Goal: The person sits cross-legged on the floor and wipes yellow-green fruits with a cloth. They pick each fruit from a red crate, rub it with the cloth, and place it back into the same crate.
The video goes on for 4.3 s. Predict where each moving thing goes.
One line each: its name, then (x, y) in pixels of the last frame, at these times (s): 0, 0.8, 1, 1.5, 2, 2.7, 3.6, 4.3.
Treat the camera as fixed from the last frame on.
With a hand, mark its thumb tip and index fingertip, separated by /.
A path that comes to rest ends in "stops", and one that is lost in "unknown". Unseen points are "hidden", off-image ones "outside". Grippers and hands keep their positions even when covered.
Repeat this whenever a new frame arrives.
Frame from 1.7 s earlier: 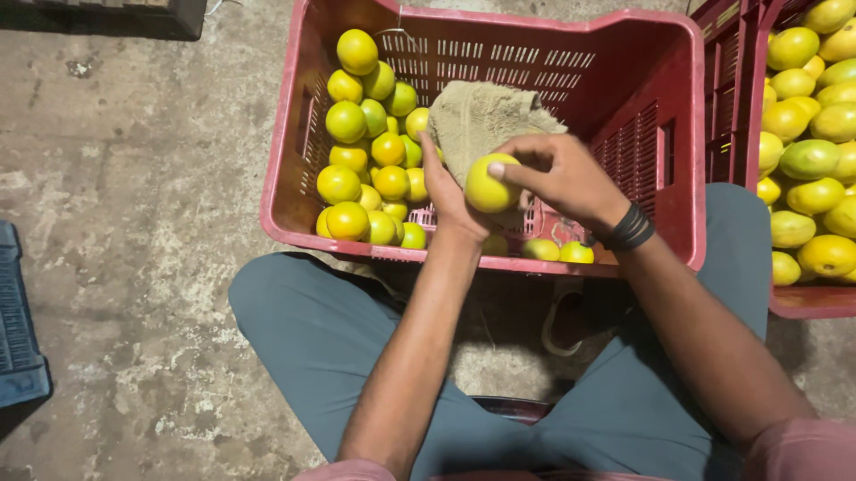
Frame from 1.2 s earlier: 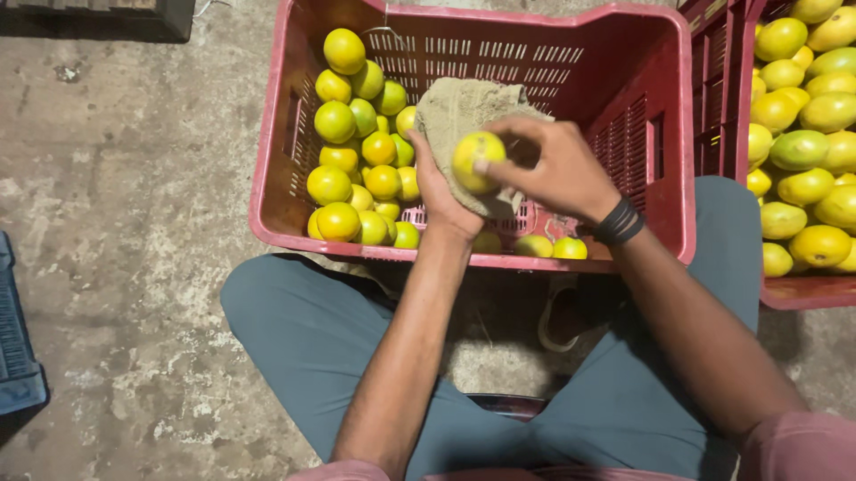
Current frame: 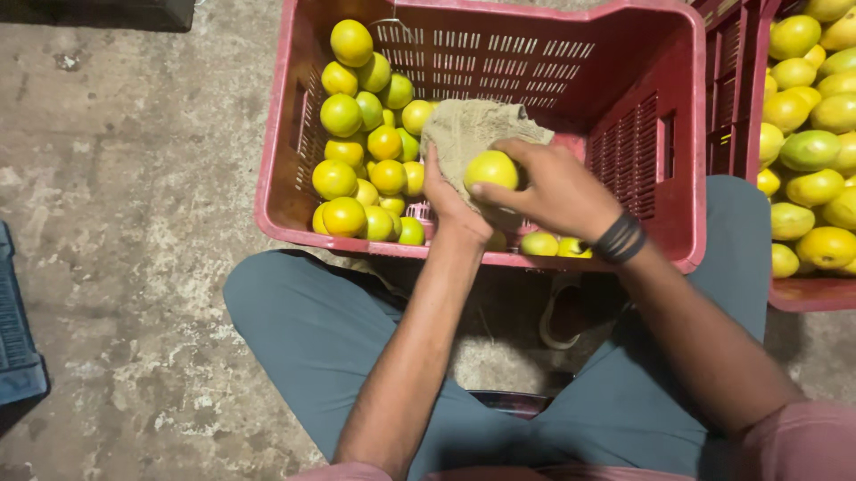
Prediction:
beige cloth: (479, 140) (478, 138) (477, 145) (460, 158) (435, 167) (443, 166) (456, 142) (474, 133)
yellow-green citrus fruit: (491, 178) (496, 187) (521, 223) hidden hidden hidden hidden hidden
left hand: (431, 145)/(467, 124) (431, 142)/(470, 122) (423, 144)/(460, 117) (403, 154)/(435, 118) (383, 179)/(410, 137) (389, 174)/(419, 131) (404, 153)/(452, 120) (421, 141)/(475, 126)
right hand: (485, 191)/(493, 158) (499, 192)/(485, 164) (539, 204)/(503, 189) (663, 66)/(577, 126) (493, 187)/(495, 173) (507, 226)/(519, 216) (480, 204)/(477, 151) (488, 196)/(481, 147)

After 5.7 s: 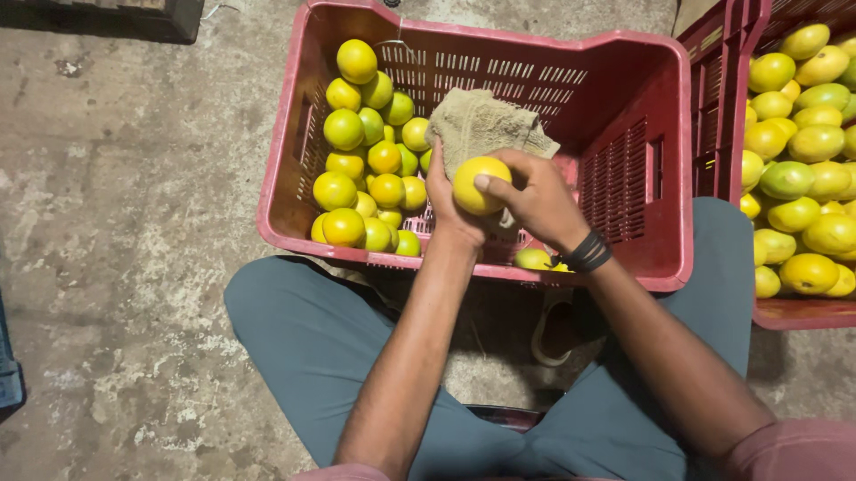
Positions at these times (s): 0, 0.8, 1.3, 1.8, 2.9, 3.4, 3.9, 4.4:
beige cloth: (484, 136) (477, 151) (491, 149) (491, 142) (481, 161) (480, 161) (482, 146) (482, 147)
large yellow citrus fruit: (481, 186) (505, 113) (520, 96) (514, 184) (502, 159) (495, 149) (500, 184) (498, 183)
left hand: (435, 141)/(489, 137) (432, 137)/(483, 117) (442, 132)/(495, 111) (441, 138)/(487, 115) (443, 142)/(486, 123) (439, 144)/(489, 123) (430, 145)/(471, 121) (437, 147)/(476, 127)
right hand: (477, 179)/(479, 159) (508, 142)/(528, 96) (515, 124)/(549, 69) (504, 193)/(521, 155) (500, 188)/(509, 134) (511, 165)/(521, 121) (517, 164)/(512, 178) (492, 184)/(502, 163)

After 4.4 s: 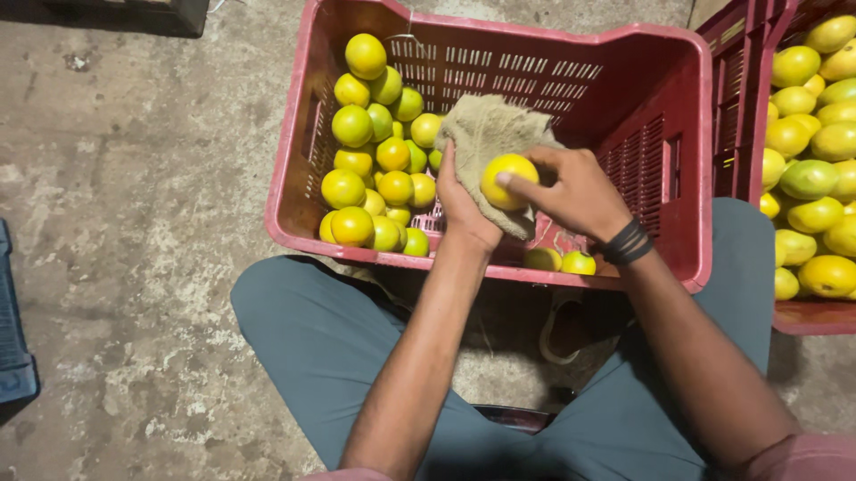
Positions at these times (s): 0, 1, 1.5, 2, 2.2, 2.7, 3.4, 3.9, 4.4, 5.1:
large yellow citrus fruit: (510, 182) (512, 163) (505, 147) (509, 192) (511, 155) (510, 165) (801, 94) (614, 116) (516, 190) (524, 154)
right hand: (504, 183)/(514, 161) (504, 181)/(513, 133) (520, 151)/(538, 113) (510, 178)/(504, 170) (512, 168)/(520, 132) (510, 194)/(524, 134) (794, 87)/(799, 80) (585, 147)/(631, 92) (510, 217)/(502, 154) (520, 182)/(534, 123)

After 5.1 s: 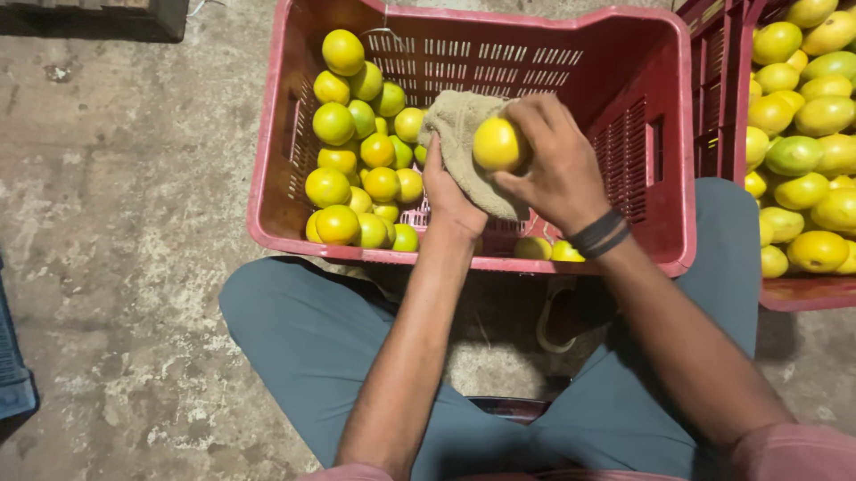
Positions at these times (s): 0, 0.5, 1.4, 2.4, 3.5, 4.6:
beige cloth: (471, 150) (467, 145) (482, 161) (469, 164) (369, 144) (430, 138)
large yellow citrus fruit: (500, 144) (499, 157) (511, 130) hidden hidden hidden
left hand: (434, 134)/(469, 111) (434, 134)/(470, 111) (443, 132)/(483, 112) (412, 152)/(447, 124) (308, 160)/(332, 112) (391, 148)/(426, 116)
right hand: (499, 173)/(508, 113) (491, 186)/(495, 125) (501, 165)/(513, 101) (819, 41)/(738, 14) (437, 181)/(435, 167) (450, 181)/(434, 139)

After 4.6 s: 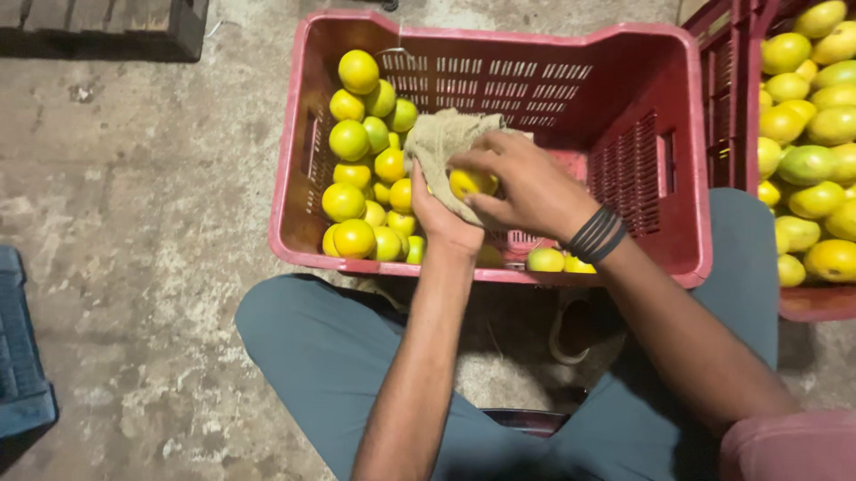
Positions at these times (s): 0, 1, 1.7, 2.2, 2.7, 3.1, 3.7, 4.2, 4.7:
beige cloth: (451, 152) (471, 180) (485, 176) (489, 180) (507, 190) (485, 168) (486, 173) (486, 172) (498, 183)
small orange-yellow citrus fruit: (472, 182) (509, 207) (514, 200) (517, 182) (543, 141) (519, 184) (511, 195) (503, 184) (518, 148)
left hand: (412, 162)/(447, 132) (433, 178)/(465, 153) (449, 168)/(483, 148) (453, 165)/(489, 144) (464, 163)/(500, 144) (458, 155)/(496, 138) (454, 160)/(490, 145) (455, 157)/(493, 142) (461, 159)/(501, 140)
right hand: (472, 195)/(456, 155) (510, 215)/(504, 187) (524, 227)/(492, 181) (514, 203)/(507, 153) (525, 173)/(535, 124) (513, 202)/(514, 149) (502, 215)/(501, 161) (514, 204)/(516, 164) (521, 187)/(517, 131)

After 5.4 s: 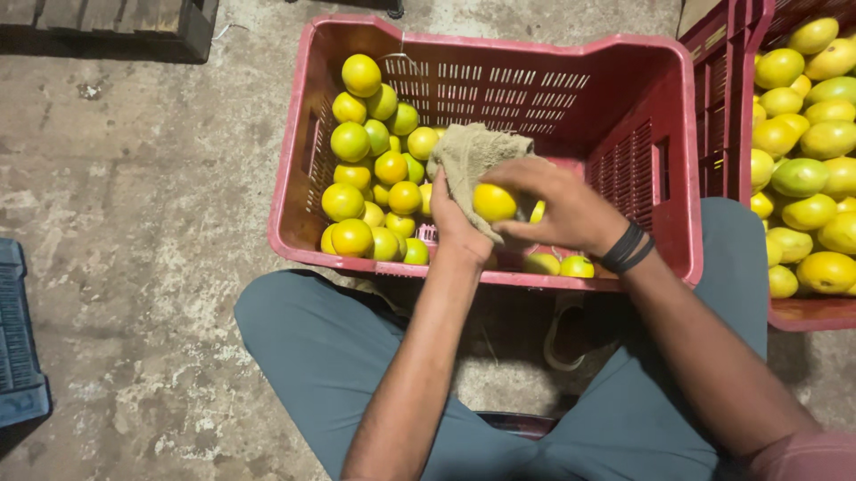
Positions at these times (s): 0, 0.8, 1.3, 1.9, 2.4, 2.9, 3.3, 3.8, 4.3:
beige cloth: (476, 168) (485, 170) (486, 163) (469, 162) (462, 155) (470, 157) (476, 156) (490, 172) (479, 158)
small orange-yellow citrus fruit: (496, 200) (502, 170) (503, 187) (495, 181) (491, 169) (492, 184) (489, 182) (525, 149) (495, 196)
left hand: (444, 164)/(484, 147) (451, 161)/(487, 141) (450, 155)/(486, 136) (433, 162)/(467, 135) (432, 163)/(462, 134) (440, 162)/(470, 139) (441, 160)/(476, 138) (454, 157)/(487, 139) (447, 161)/(477, 143)
right hand: (505, 222)/(491, 170) (506, 196)/(506, 145) (509, 208)/(500, 157) (495, 199)/(491, 150) (494, 206)/(491, 153) (496, 209)/(496, 152) (493, 202)/(495, 147) (512, 180)/(533, 133) (510, 219)/(494, 166)

